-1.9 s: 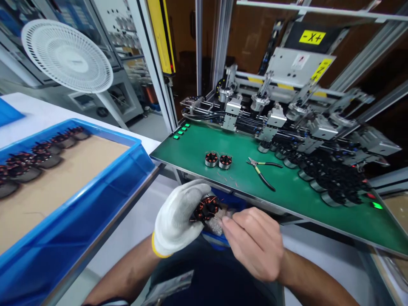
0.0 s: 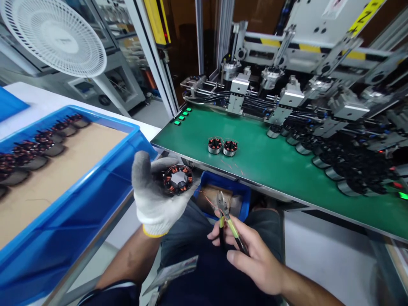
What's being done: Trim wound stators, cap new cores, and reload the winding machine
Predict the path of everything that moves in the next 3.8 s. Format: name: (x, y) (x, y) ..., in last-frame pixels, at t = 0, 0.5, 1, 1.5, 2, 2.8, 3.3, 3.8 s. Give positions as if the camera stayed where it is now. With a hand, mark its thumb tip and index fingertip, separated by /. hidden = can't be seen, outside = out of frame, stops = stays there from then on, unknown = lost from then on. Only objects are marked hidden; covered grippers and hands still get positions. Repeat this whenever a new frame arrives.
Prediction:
copper-wound stator: (178, 178) (190, 180) (199, 200) (199, 198) (194, 197) (195, 196) (163, 205) (74, 139)
green and black cutting pliers: (228, 224) (261, 206) (217, 185) (217, 202) (207, 232) (220, 223) (267, 158) hidden
left hand: (199, 184)/(145, 150) (200, 188)/(170, 145) (201, 201)/(195, 159) (197, 201)/(189, 159) (199, 202)/(182, 161) (198, 199)/(178, 158) (172, 216)/(150, 161) (88, 141)/(76, 141)
right hand: (225, 254)/(214, 230) (258, 222)/(243, 200) (225, 206)/(207, 185) (226, 234)/(206, 203) (223, 267)/(211, 256) (231, 254)/(218, 233) (263, 164)/(268, 151) unknown

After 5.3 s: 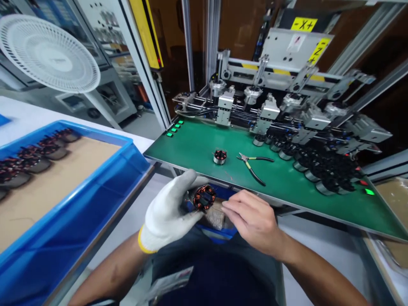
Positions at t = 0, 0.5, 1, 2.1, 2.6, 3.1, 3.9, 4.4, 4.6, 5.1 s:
copper-wound stator: (204, 198) (188, 189) (173, 184) (176, 186) (200, 211) (199, 212) (197, 213) (195, 215) (187, 216) (75, 156)
green and black cutting pliers: (251, 164) (251, 164) (252, 162) (247, 216) (219, 201) (196, 233) (210, 240) (214, 242) (249, 177) (255, 164)
left hand: (199, 208)/(191, 173) (195, 199)/(174, 163) (187, 194)/(149, 158) (191, 199)/(161, 157) (198, 220)/(200, 174) (204, 225)/(206, 179) (191, 228)/(197, 178) (191, 228)/(199, 180) (189, 240)/(186, 185) (90, 158)/(81, 147)
right hand: (225, 207)/(219, 209) (252, 201)/(250, 204) (250, 170)/(252, 159) (246, 237)/(238, 209) (227, 228)/(203, 190) (219, 247)/(181, 210) (218, 284)/(213, 265) (230, 270)/(215, 238) (252, 196)/(246, 171) (254, 172)/(257, 164)

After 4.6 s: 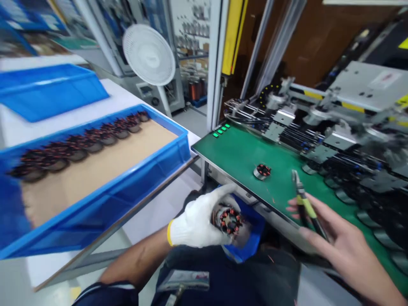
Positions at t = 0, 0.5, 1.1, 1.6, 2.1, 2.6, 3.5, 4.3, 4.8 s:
copper-wound stator: (228, 221) (151, 135) hidden hidden hidden hidden hidden hidden hidden
copper-wound stator: (262, 172) (262, 172) (262, 172) (261, 171) (269, 198) (271, 228) (232, 190) (241, 188) (239, 192)
green and black cutting pliers: (305, 207) (299, 192) (300, 192) (300, 190) (322, 195) (322, 195) (301, 193) (278, 255) (281, 257)
left hand: (223, 245)/(232, 189) (157, 139)/(153, 128) (176, 116)/(169, 104) (254, 183)/(263, 154) (260, 204)/(263, 166) (252, 230)/(271, 203) (238, 200)/(215, 160) (249, 201)/(228, 161) (245, 203)/(227, 162)
right hand: (304, 231)/(298, 199) (295, 201)/(300, 193) (297, 198)/(301, 192) (298, 196)/(300, 190) (299, 220)/(302, 207) (283, 243)/(280, 247) (292, 198)/(303, 186) (273, 296)/(269, 241) (278, 282)/(272, 247)

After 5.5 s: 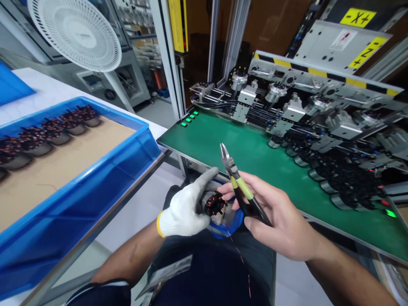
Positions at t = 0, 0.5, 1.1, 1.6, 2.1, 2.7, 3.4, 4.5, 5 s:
copper-wound stator: (214, 204) (211, 201) (210, 204) (209, 198) (92, 132) (99, 127) (105, 122) hidden hidden
green and black cutting pliers: (240, 187) (240, 218) (231, 227) (270, 181) (241, 157) (241, 154) (248, 148) stops
left hand: (207, 213)/(215, 169) (208, 211)/(207, 165) (207, 215)/(211, 168) (204, 218)/(199, 168) (97, 125)/(88, 121) (108, 123)/(100, 114) unknown
right hand: (241, 219)/(224, 176) (246, 259)/(221, 221) (235, 264)/(226, 256) (266, 201)/(257, 178) (243, 164)/(244, 156) (239, 162)/(242, 151) (178, 208)/(180, 199) unknown

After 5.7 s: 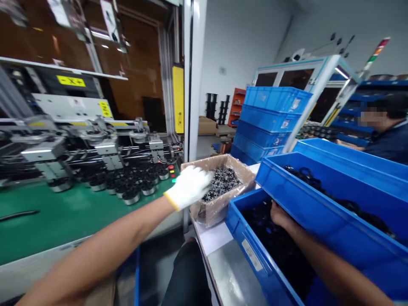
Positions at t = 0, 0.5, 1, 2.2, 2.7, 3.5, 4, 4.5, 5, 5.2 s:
steel stator core: hidden hidden (244, 164) (184, 235) (196, 240) (201, 241) (192, 235) (180, 230) (193, 240) (192, 240)
right hand: (261, 211)/(263, 204) (267, 229)/(256, 227) (262, 218)/(255, 218) (196, 263)/(203, 234) (195, 263)/(203, 235) (193, 265)/(207, 239) (204, 247)/(202, 232) (204, 247)/(205, 225) (203, 251)/(202, 232) (205, 247)/(204, 231)

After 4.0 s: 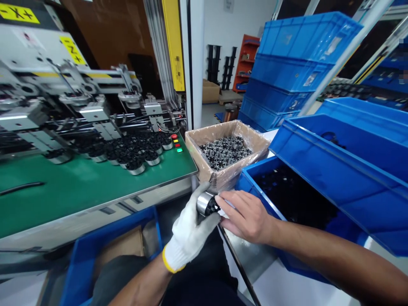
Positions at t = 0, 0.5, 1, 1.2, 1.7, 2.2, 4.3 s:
steel stator core: (205, 203) (192, 200) (206, 209) (206, 208) (206, 212) (204, 211) (208, 200)
black plastic end cap: (213, 206) (219, 206) (216, 213) (216, 210) (216, 214) (213, 211) (198, 201)
left hand: (217, 213)/(205, 187) (184, 202)/(196, 182) (223, 229)/(215, 188) (222, 229)/(211, 188) (222, 230)/(213, 189) (217, 225)/(215, 190) (212, 217)/(212, 193)
right hand: (220, 215)/(216, 201) (220, 216)/(221, 195) (219, 220)/(219, 202) (221, 217)/(221, 201) (218, 220)/(221, 204) (219, 222)/(216, 203) (259, 181)/(261, 171)

